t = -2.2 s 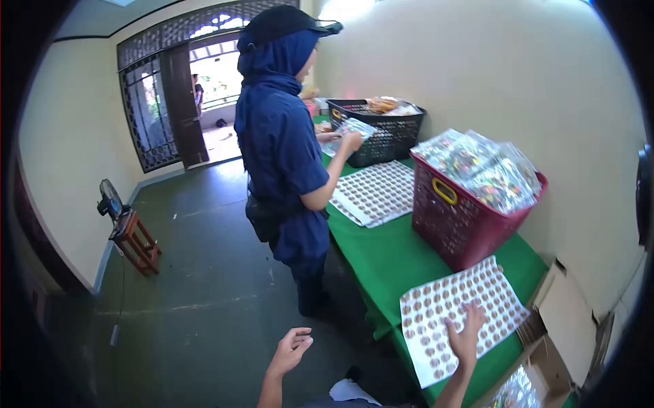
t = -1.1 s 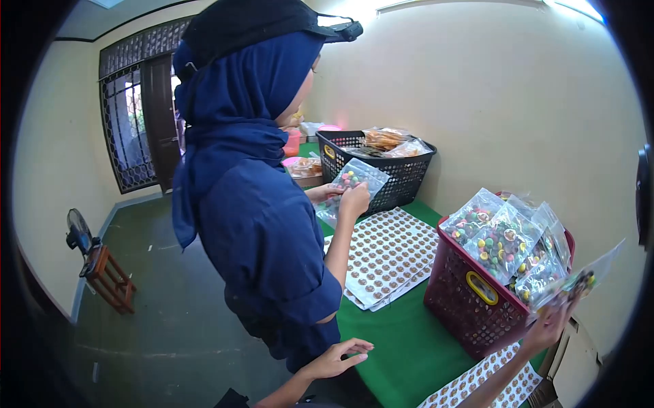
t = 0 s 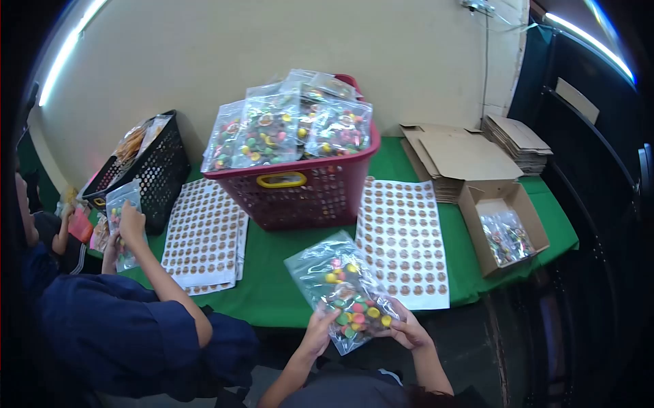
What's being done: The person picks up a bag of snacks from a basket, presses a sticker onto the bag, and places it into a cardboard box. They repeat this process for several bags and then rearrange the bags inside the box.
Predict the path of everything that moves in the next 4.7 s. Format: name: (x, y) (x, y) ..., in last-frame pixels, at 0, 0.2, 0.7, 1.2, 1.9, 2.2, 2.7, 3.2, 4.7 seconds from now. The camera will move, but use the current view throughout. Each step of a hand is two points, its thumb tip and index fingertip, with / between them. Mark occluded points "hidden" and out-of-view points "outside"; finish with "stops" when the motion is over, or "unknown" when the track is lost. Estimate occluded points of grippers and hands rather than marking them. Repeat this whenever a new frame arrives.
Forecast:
clear zip bag of colorful snacks: (344, 293) (389, 302) (532, 301) (536, 289) (534, 243) (524, 238) (522, 230) (526, 225) (521, 228)
left hand: (338, 312)/(337, 294) (394, 330)/(385, 309) (496, 331)/(491, 321) (538, 292)/(533, 283) (536, 246)/(530, 240) (527, 239)/(519, 235) (516, 229)/(513, 232) (520, 227)/(514, 227) (525, 229)/(516, 226)
right hand: (390, 323)/(382, 299) (424, 325)/(417, 310) (545, 323)/(546, 310) (558, 311)/(550, 305) (545, 233)/(554, 232) (527, 232)/(539, 214) (530, 239)/(525, 225) (535, 236)/(529, 223) (528, 227)/(519, 216)

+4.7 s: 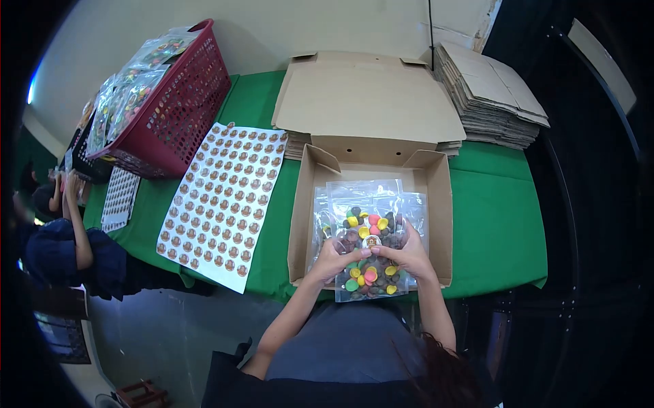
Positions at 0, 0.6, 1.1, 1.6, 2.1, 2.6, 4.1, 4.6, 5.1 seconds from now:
clear zip bag of colorful snacks: (368, 242) (362, 242) (364, 245) (377, 222) (370, 195) (374, 207) (363, 225) (370, 241) (374, 245)
left hand: (366, 249)/(364, 234) (365, 251)/(356, 231) (366, 253)/(357, 234) (380, 230)/(373, 213) (368, 196)/(365, 189) (375, 206)/(368, 195) (347, 191)/(351, 190) (365, 203)/(366, 203) (372, 207)/(370, 207)
right hand: (377, 249)/(391, 216) (372, 247)/(381, 221) (371, 251)/(384, 223) (384, 223)/(396, 201) (377, 198)/(379, 190) (379, 207)/(382, 195) (373, 232)/(376, 209) (384, 206)/(382, 204) (382, 209)/(384, 210)

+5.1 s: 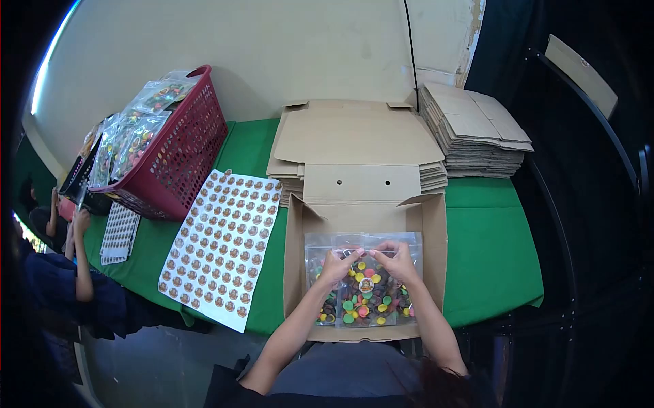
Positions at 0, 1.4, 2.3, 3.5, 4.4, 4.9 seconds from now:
clear zip bag of colorful snacks: (366, 286) (366, 284) (376, 243) (358, 278) (379, 320) (389, 314)
left hand: (362, 252)/(361, 251) (354, 248)/(356, 249) (368, 272)/(346, 227) (358, 278)/(348, 256) (356, 324)/(351, 313) (356, 317)/(360, 309)
right hand: (371, 253)/(374, 254) (384, 245)/(379, 246) (402, 238)/(390, 232) (357, 259)/(355, 253) (385, 305)/(376, 301) (388, 287)/(380, 292)

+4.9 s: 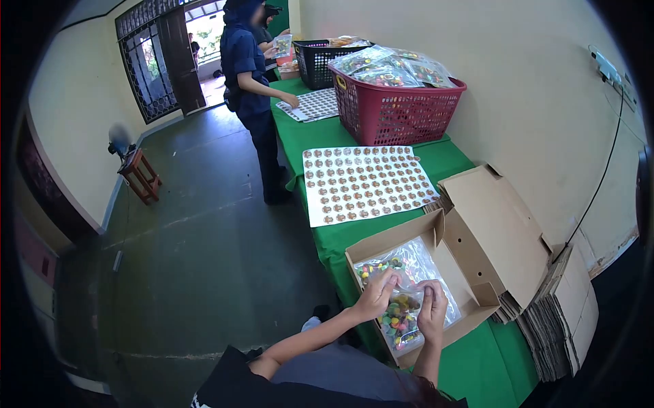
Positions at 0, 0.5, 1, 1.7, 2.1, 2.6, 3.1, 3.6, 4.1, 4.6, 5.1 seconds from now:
clear zip bag of colorful snacks: (405, 304) (409, 302) (410, 296) (418, 286) (410, 286) (411, 286) (425, 286) (416, 285) (416, 284) (414, 286) (400, 307)
left hand: (393, 278)/(398, 282) (391, 284)/(398, 279) (396, 278)/(397, 265) (405, 296)/(409, 275) (402, 301)/(397, 282) (400, 304)/(399, 281) (406, 307)/(404, 292) (407, 301)/(401, 280) (404, 302)/(394, 270) (407, 285)/(397, 260) (413, 268)/(413, 270)
right hand: (428, 288)/(420, 286) (440, 294)/(434, 286) (450, 292)/(442, 285) (421, 299)/(440, 282) (414, 299)/(430, 285) (414, 302)/(431, 286) (419, 302)/(441, 287) (413, 303)/(433, 288) (414, 300)/(431, 288) (416, 295)/(429, 288) (432, 280)/(430, 276)

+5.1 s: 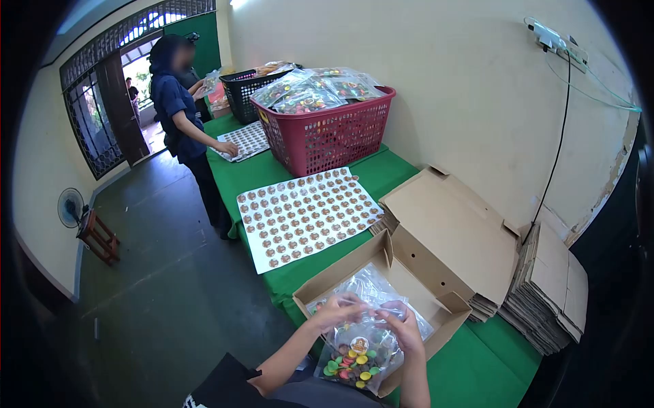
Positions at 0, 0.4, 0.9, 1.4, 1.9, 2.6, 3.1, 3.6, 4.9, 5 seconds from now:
clear zip bag of colorful snacks: (359, 345) (362, 344) (358, 350) (362, 348) (379, 323) (413, 303) (351, 331) (387, 325) (370, 350) (369, 351)
left hand: (362, 304)/(364, 305) (365, 307)/(371, 306) (358, 302)/(365, 303) (361, 308)/(351, 314) (363, 330)/(367, 321) (316, 304)/(317, 296) (341, 337)/(342, 320) (363, 355)/(369, 306) (381, 314)/(380, 313) (376, 312)/(375, 311)
right hand: (385, 312)/(384, 307) (377, 310)/(378, 305) (376, 310)/(378, 305) (388, 315)/(399, 308) (414, 304)/(416, 300) (401, 324)/(406, 317) (376, 341)/(378, 329) (390, 334)/(398, 313) (383, 317)/(387, 317) (382, 317)/(387, 318)

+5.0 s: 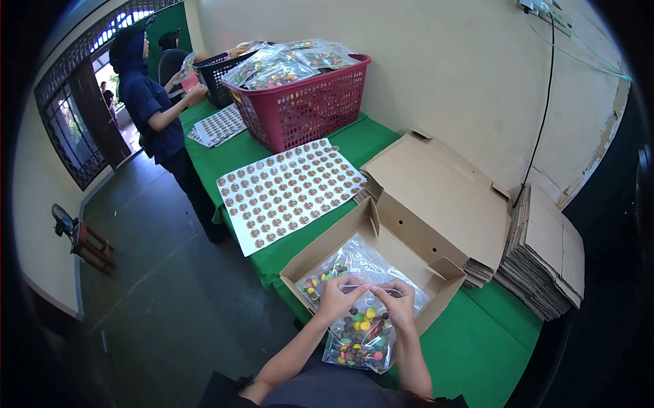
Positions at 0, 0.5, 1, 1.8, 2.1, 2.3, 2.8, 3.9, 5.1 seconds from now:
clear zip bag of colorful snacks: (363, 326) (366, 328) (393, 306) (410, 265) (342, 279) (340, 280) stops
left hand: (366, 285)/(364, 283) (348, 289)/(349, 287) (359, 347)/(359, 317) (272, 313)/(273, 301) (268, 310)/(271, 297) (250, 312)/(253, 300) (154, 311)/(156, 303) (138, 215)/(142, 213) (218, 73)/(220, 69)
right hand: (373, 290)/(378, 290) (399, 298)/(396, 299) (435, 295)/(433, 283) (423, 288)/(440, 274) (359, 289)/(360, 274) (353, 299)/(348, 282) (329, 287)/(343, 270) (141, 210)/(148, 211) (215, 72)/(230, 65)

